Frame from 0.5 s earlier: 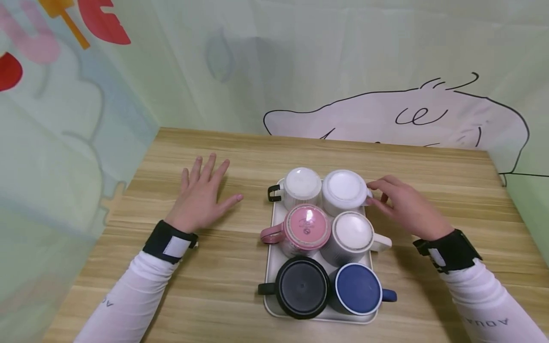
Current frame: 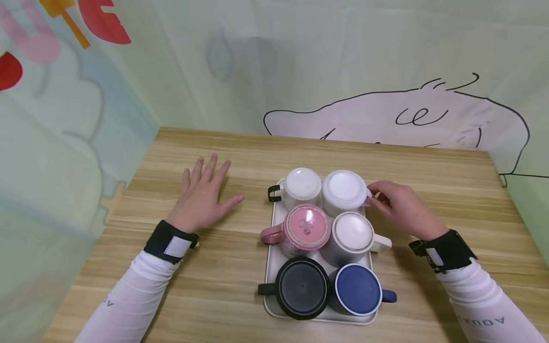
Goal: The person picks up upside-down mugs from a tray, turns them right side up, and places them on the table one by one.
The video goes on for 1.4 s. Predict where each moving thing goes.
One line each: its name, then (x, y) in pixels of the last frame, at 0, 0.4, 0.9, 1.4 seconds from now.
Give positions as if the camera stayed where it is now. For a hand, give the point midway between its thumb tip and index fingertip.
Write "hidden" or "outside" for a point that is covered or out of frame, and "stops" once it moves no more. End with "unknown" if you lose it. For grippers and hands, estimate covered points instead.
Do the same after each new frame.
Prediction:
short smooth white mug: (344, 193) (345, 194) (356, 180) (355, 149)
right hand: (353, 198) (354, 198) (367, 186) (366, 163)

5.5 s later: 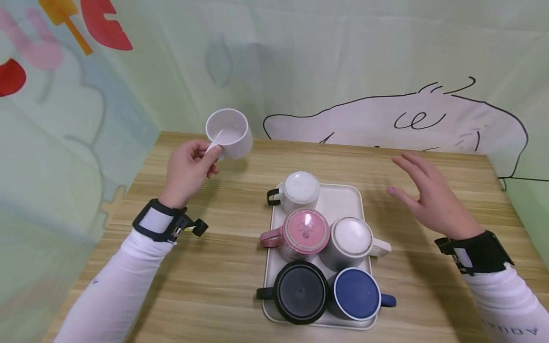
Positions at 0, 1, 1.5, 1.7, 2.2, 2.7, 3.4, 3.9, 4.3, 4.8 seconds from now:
short smooth white mug: (229, 134) (222, 153) stops
left hand: (212, 151) (206, 163) (207, 164) (206, 164) (205, 164) (203, 164) (196, 156) (214, 160) (232, 177) (236, 192)
right hand: (379, 174) (383, 189) unknown

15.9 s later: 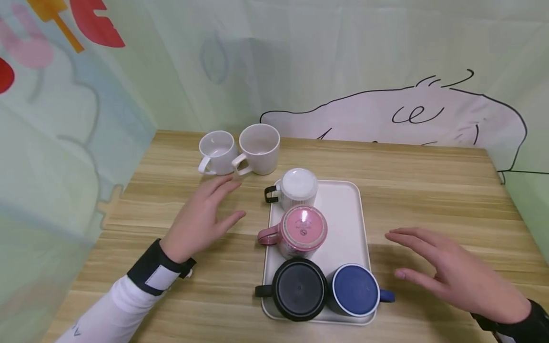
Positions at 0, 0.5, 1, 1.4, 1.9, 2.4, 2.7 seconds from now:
dark blue mug: (353, 290) (353, 290) (353, 290) (353, 289) (357, 285) (374, 241) hidden
left hand: (233, 197) (228, 209) unknown
right hand: (378, 254) (370, 286) (367, 301) (364, 298) (370, 288) (392, 249) unknown

